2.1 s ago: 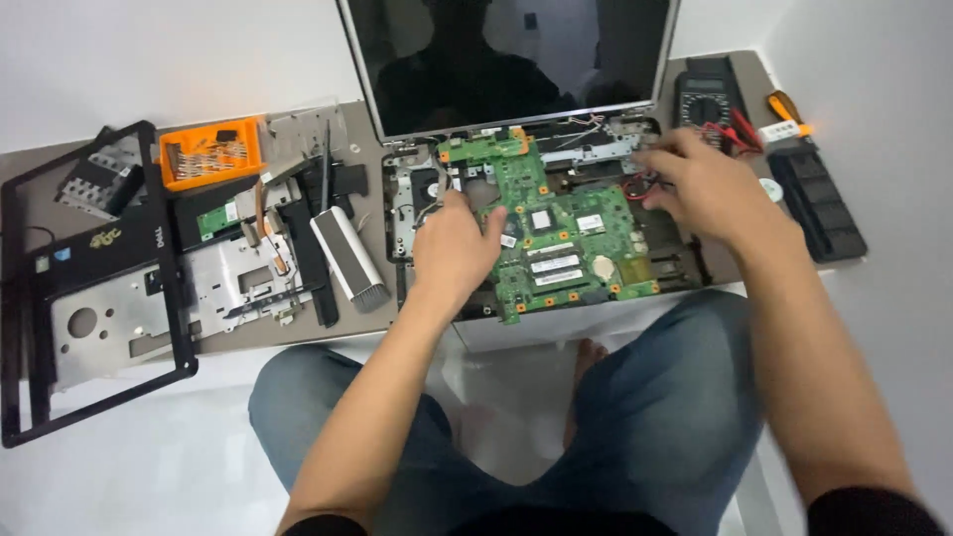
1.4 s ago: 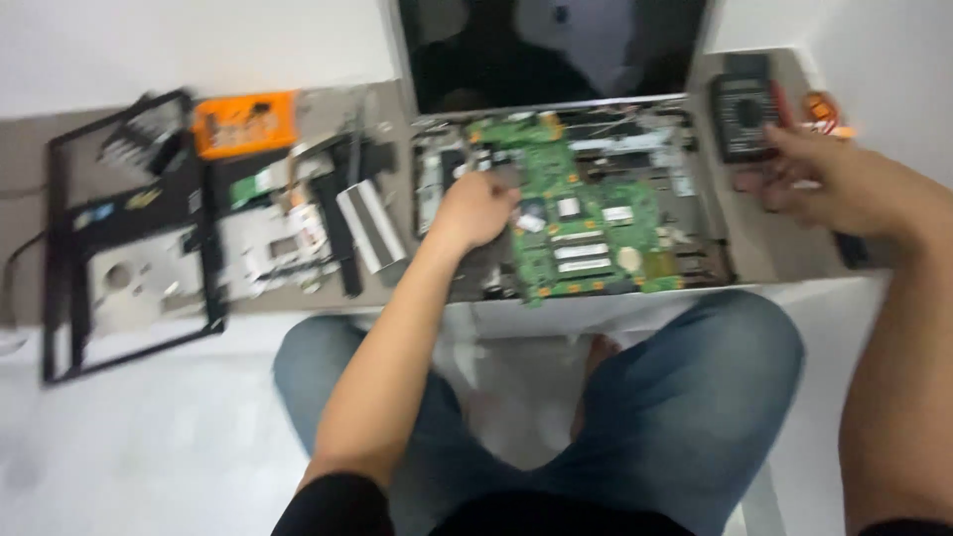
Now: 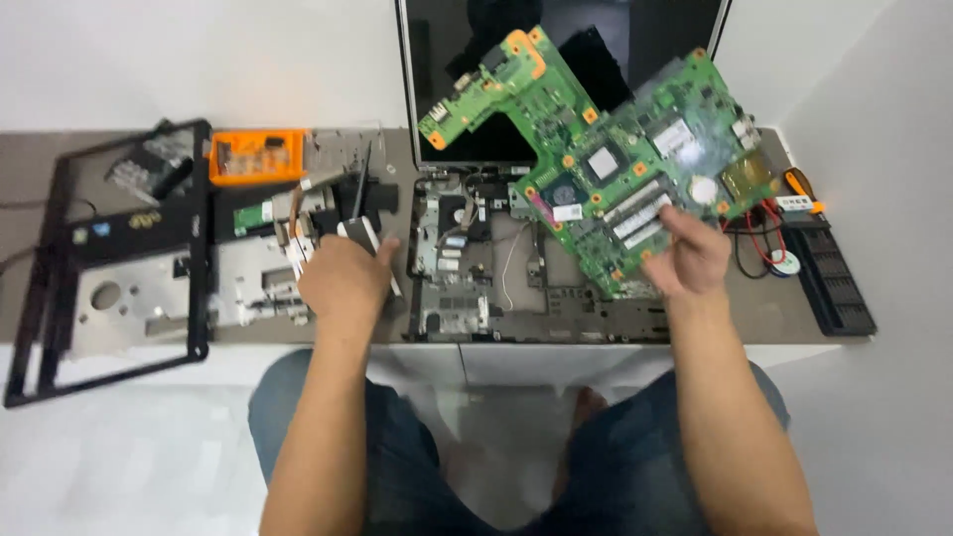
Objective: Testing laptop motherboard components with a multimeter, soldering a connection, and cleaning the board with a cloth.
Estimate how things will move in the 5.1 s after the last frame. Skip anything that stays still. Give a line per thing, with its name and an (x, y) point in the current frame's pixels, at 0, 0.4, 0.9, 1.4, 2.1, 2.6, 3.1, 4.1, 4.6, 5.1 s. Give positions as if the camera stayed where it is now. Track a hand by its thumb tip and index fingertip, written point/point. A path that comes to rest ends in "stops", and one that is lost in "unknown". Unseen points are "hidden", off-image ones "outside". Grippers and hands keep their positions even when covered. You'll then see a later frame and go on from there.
green laptop motherboard: (618, 171) (638, 164) (640, 174) (636, 176) (668, 178) (730, 152) (695, 176) (660, 189) (672, 174) (659, 183)
white and gray cleaning brush: (368, 250) (395, 181) (543, 133) (556, 133) (583, 163) (579, 161) (587, 129) (538, 136) (573, 182) (608, 191)
left hand: (391, 239)/(341, 263) (411, 226)/(380, 159) (552, 193)/(531, 114) (552, 181)/(564, 130) (581, 190)/(590, 143) (578, 184)/(564, 141) (588, 173)/(561, 111) (541, 147)/(510, 127) (587, 178)/(550, 172) (620, 199)/(583, 181)
right hand: (669, 220)/(652, 177) (690, 213)/(676, 163) (695, 216)/(675, 171) (690, 228)/(690, 167) (722, 232)/(720, 190) (798, 207)/(803, 156) (759, 234)/(772, 175) (719, 243)/(728, 181) (718, 229)/(723, 187) (704, 237)/(707, 190)

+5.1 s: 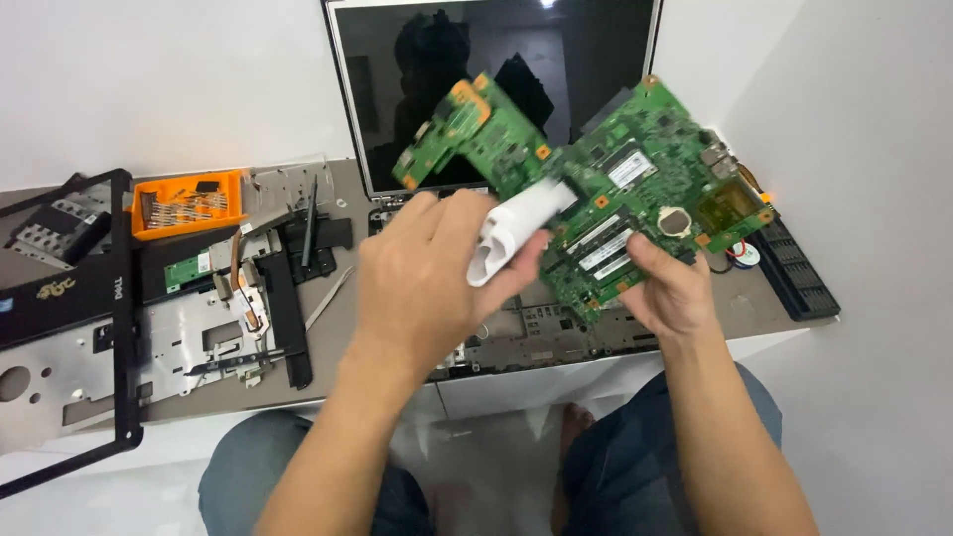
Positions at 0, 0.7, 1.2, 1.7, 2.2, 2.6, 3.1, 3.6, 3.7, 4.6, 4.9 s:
green laptop motherboard: (584, 197) (572, 189) (565, 188) (576, 170) (571, 170) (571, 175) (589, 170) (583, 193) (586, 194) (607, 159) (594, 165)
white and gray cleaning brush: (518, 228) (602, 193) (688, 309) (752, 288) (650, 343) (549, 273) (549, 284) (568, 324) (573, 323) (515, 256) (455, 200)
left hand: (535, 232)/(489, 219) (599, 210)/(596, 143) (691, 306)/(699, 259) (723, 252)/(790, 249) (641, 335)/(657, 288) (605, 287)/(560, 216) (604, 299)/(561, 233) (636, 340)/(584, 267) (643, 344)/(588, 265) (549, 257)/(526, 211) (492, 193)/(458, 160)
right hand: (634, 252)/(630, 202) (619, 255)/(616, 225) (612, 251)/(614, 208) (603, 236)/(603, 189) (638, 235)/(640, 188) (642, 239)/(629, 187) (615, 263)/(621, 219) (657, 283)/(660, 224) (663, 281)/(664, 212) (697, 212)/(678, 160) (689, 211)/(668, 163)

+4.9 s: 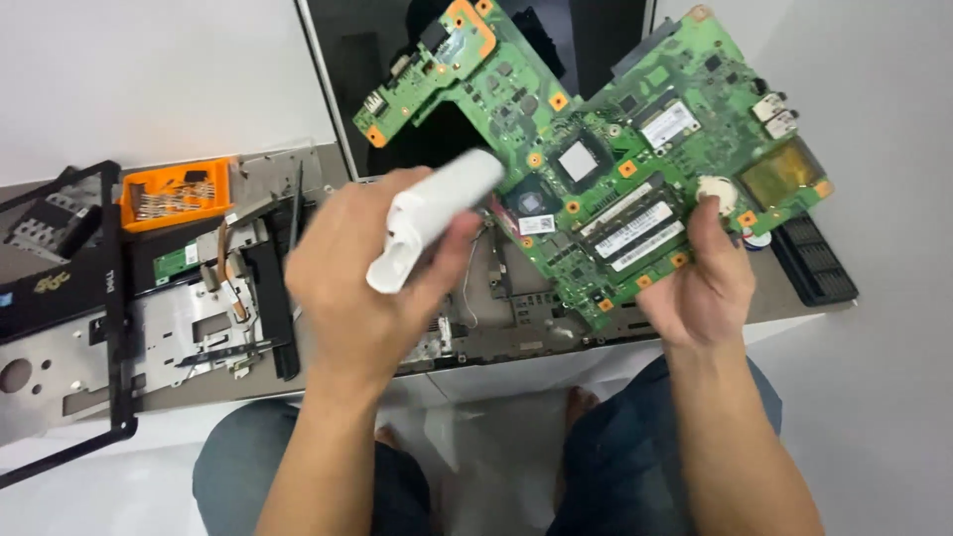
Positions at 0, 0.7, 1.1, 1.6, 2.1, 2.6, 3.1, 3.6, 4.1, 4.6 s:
green laptop motherboard: (596, 164) (606, 188) (576, 257) (552, 273) (551, 253) (556, 246) (557, 246) (569, 249) (560, 256) (571, 247)
white and gray cleaning brush: (435, 217) (330, 322) (361, 314) stops
slim gray screwdriver: (296, 205) (296, 205) (296, 205) (249, 254) (471, 255) (547, 214) (543, 215) (549, 240) (518, 261) (477, 273)
left hand: (470, 210)/(426, 177) (327, 269)/(307, 311) (334, 273)/(298, 300) (266, 281)/(261, 285) (448, 286)/(447, 250) (503, 299)/(495, 273) (500, 306)/(496, 280) (529, 313)/(516, 271) (508, 316)/(496, 287) (496, 293)/(487, 294)
right hand: (709, 212)/(683, 156) (683, 211)/(664, 171) (656, 242)/(632, 231) (629, 238)/(612, 228) (634, 243)/(622, 226) (613, 277)/(618, 256) (614, 278)/(618, 253) (623, 275)/(636, 266) (606, 297)/(613, 305) (612, 289)/(616, 287)

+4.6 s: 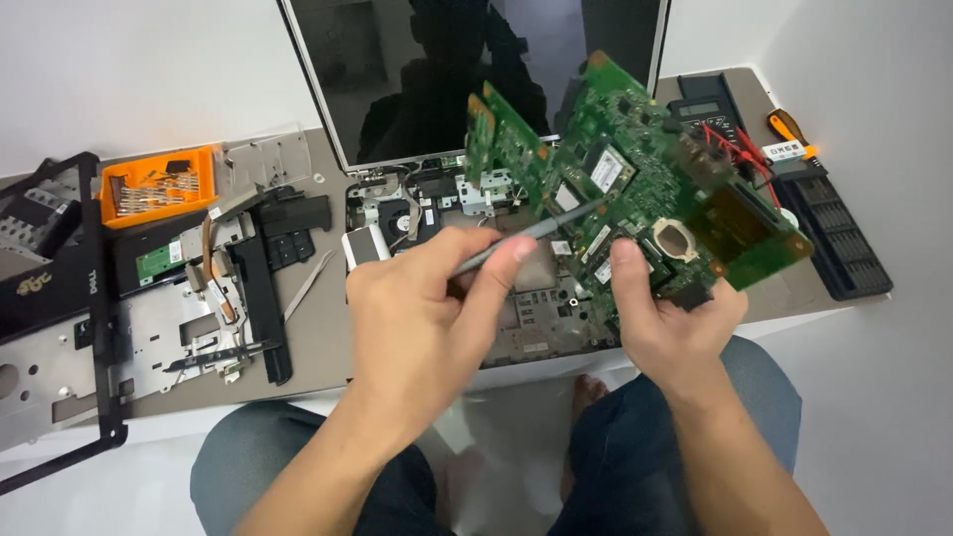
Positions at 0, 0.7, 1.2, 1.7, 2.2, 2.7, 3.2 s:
green laptop motherboard: (593, 201) (585, 205) (580, 207) (604, 197) (521, 269) (512, 290) (577, 270)
slim gray screwdriver: (524, 238) (548, 218) (520, 238) hidden hidden hidden hidden
left hand: (516, 248)/(506, 248) (492, 256)/(517, 205) (530, 261)/(501, 214) (557, 195)/(556, 189) (535, 178)/(541, 166) (505, 202)/(516, 201) (556, 192)/(566, 179)
right hand: (630, 248)/(635, 247) (620, 255)/(637, 243) (614, 256)/(646, 233) (646, 219)/(663, 197) (583, 243)/(579, 232) (573, 269)/(581, 230) (660, 236)/(654, 203)

